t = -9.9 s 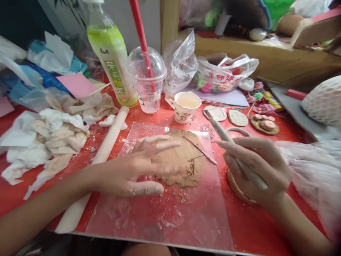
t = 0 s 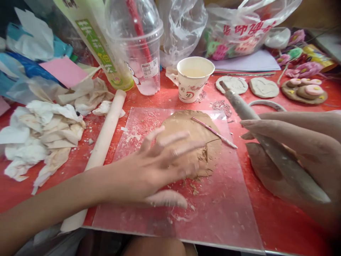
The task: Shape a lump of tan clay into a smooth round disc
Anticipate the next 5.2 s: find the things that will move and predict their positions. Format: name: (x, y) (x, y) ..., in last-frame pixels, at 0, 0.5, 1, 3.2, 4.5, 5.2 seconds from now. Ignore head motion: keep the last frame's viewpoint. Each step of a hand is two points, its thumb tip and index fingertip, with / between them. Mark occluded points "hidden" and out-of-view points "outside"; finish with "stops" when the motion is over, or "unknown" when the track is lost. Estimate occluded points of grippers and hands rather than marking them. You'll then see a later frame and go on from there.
wooden rolling pin: (99, 154) (99, 154) (99, 154) hidden (171, 140) (182, 163)
grey clay carving knife: (269, 142) (272, 137) (241, 128) hidden (244, 121) (244, 121)
left hand: (181, 201)/(203, 168) (182, 186)/(196, 161) (170, 161)/(178, 142) unknown
right hand: (246, 147)/(235, 124) (250, 150)/(243, 116) (243, 129)/(226, 115) (258, 113)/(247, 94) (191, 160)/(187, 122) (204, 217)/(188, 150)

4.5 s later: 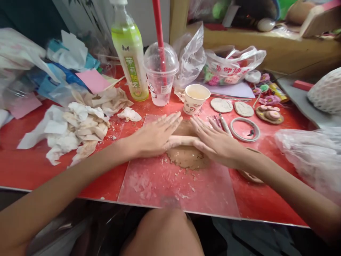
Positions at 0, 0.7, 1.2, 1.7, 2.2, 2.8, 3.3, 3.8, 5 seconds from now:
wooden rolling pin: (181, 141) (189, 157) (189, 161) (189, 156) (187, 153) (186, 145) (187, 152) (187, 162) (185, 146)
left hand: (181, 152)/(183, 128) (178, 175)/(181, 146) (181, 180)/(184, 152) (177, 170)/(185, 147) (178, 162)/(186, 141) (182, 144)/(183, 123) (180, 149)/(182, 127) (179, 160)/(182, 136) (177, 137)/(177, 117)
right hand: (195, 155)/(191, 129) (204, 192)/(193, 148) (204, 189)/(194, 153) (203, 189)/(194, 151) (206, 176)/(194, 144) (201, 127)/(208, 102) (201, 136)/(209, 110) (198, 152)/(202, 124) (196, 139)/(202, 113)

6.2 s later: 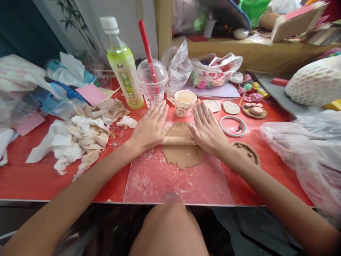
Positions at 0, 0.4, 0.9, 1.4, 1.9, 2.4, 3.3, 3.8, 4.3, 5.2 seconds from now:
wooden rolling pin: (179, 141) (182, 158) (183, 157) (179, 138) (181, 156) (156, 150) (132, 147) (136, 143) (133, 145) (133, 145)
grey clay carving knife: (219, 129) (219, 129) (219, 129) (219, 129) (219, 129) (219, 129) hidden hidden (209, 140) (205, 144)
left hand: (170, 129)/(169, 111) (167, 166)/(169, 144) (165, 160)/(164, 139) (168, 122)/(166, 104) (166, 163)/(167, 142) (143, 158)/(147, 145) (125, 156)/(122, 138) (150, 148)/(155, 132) (178, 152)/(182, 154) (168, 132)/(166, 140)
right hand: (189, 130)/(193, 110) (193, 173)/(193, 145) (194, 164)/(197, 138) (190, 122)/(197, 103) (196, 169)/(197, 141) (245, 118)/(235, 116) unknown

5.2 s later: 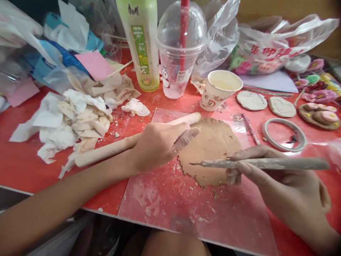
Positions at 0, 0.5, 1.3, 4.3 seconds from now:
grey clay carving knife: (261, 164) (241, 166) (248, 172) hidden
left hand: (196, 132)/(186, 141) (199, 141)/(182, 151) (201, 144)/(182, 152) (195, 149)/(193, 154)
right hand: (235, 164)/(230, 166) (219, 165)/(216, 171) (216, 173)/(212, 174) unknown

